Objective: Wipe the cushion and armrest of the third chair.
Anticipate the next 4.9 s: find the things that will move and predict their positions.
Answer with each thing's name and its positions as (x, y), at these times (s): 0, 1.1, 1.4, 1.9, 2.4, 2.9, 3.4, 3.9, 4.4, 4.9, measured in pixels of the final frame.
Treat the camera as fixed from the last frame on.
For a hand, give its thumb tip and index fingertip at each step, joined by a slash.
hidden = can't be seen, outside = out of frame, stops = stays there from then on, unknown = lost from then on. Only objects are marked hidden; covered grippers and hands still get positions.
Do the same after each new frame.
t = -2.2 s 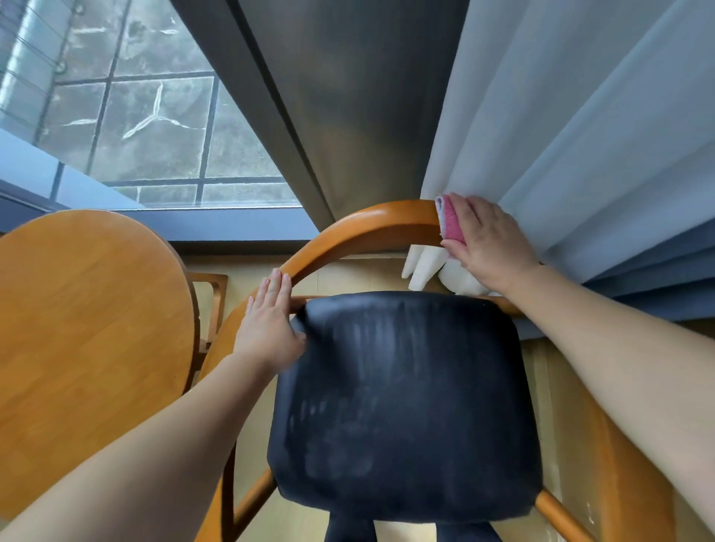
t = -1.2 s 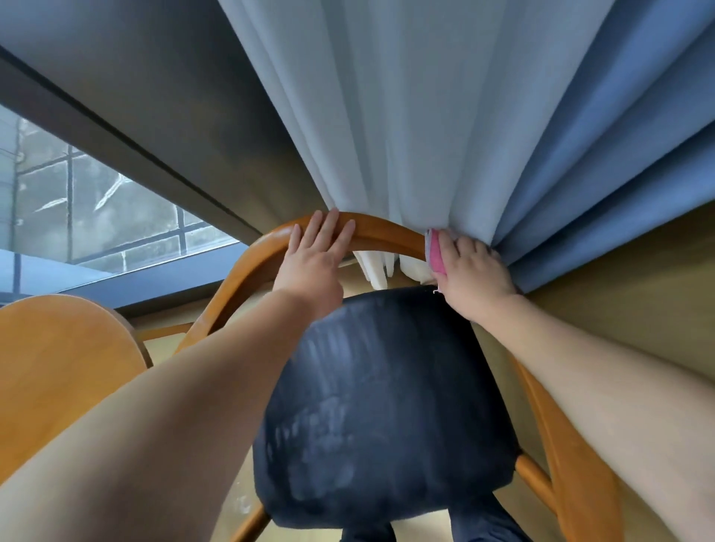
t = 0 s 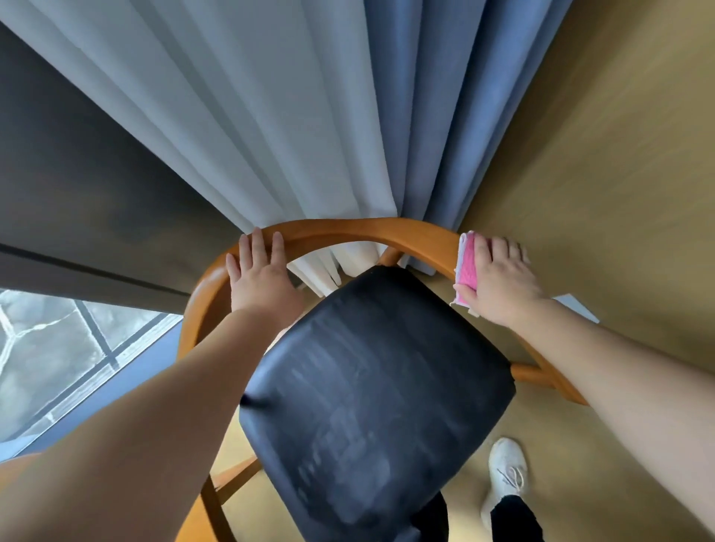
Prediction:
pink cleaning cloth: (465, 266) (525, 320) (556, 359) (599, 403) (456, 370) (331, 354) (201, 370) (208, 336) (319, 246) (288, 258)
left hand: (288, 283)/(272, 227) (397, 292)/(421, 233) (396, 294)/(421, 234) (404, 293)/(417, 237) (249, 405)/(232, 360) (216, 464)/(164, 438) (193, 480)/(170, 440) stops
right hand: (459, 288)/(480, 235) (511, 339)/(547, 295) (537, 376)/(584, 339) (579, 415)/(621, 383) (468, 384)/(451, 358) (341, 359)/(327, 351) (183, 396)/(199, 354) (176, 356)/(218, 318) (276, 244)/(322, 239) (250, 268)/(289, 248)

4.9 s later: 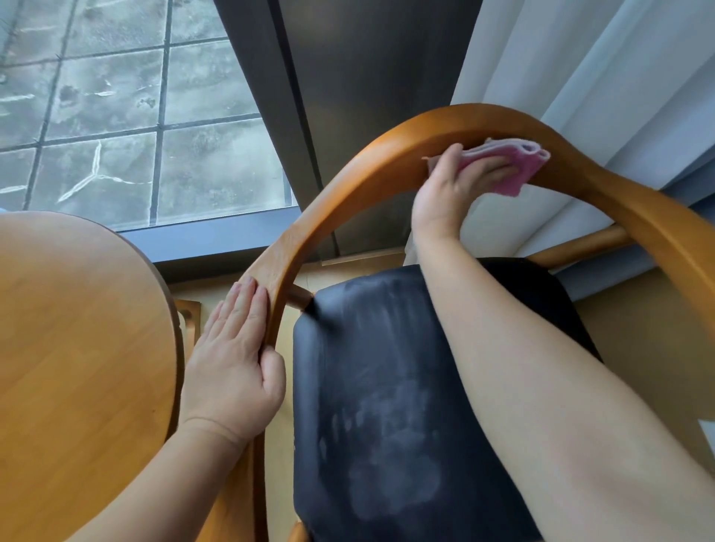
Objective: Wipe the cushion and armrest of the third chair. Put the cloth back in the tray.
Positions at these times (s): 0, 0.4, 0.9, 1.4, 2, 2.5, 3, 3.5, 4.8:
pink cleaning cloth: (505, 163) (358, 200) (290, 328) hidden hidden hidden hidden hidden hidden
left hand: (273, 339)/(264, 282) (270, 337)/(264, 283) (261, 344)/(289, 315) unknown
right hand: (459, 147)/(505, 156) (322, 211)/(366, 185) (282, 318)/(271, 314) unknown

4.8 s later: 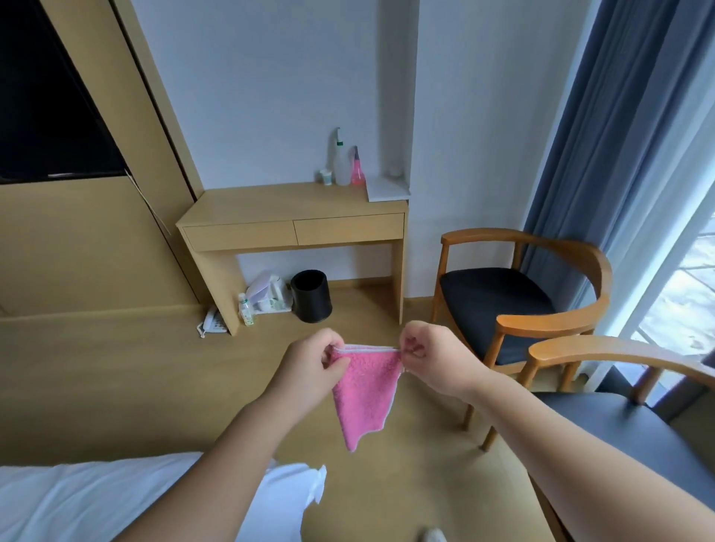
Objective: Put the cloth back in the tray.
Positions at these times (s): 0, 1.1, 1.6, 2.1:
pink cleaning cloth: (364, 389) (367, 187) (370, 172) (382, 168)
left hand: (343, 359)/(342, 357) (357, 174)/(357, 175) (360, 160)/(361, 163) (373, 161)/(374, 162)
right hand: (406, 353)/(404, 354) (384, 176)/(382, 177) (383, 165)/(380, 163) (391, 161)/(390, 160)

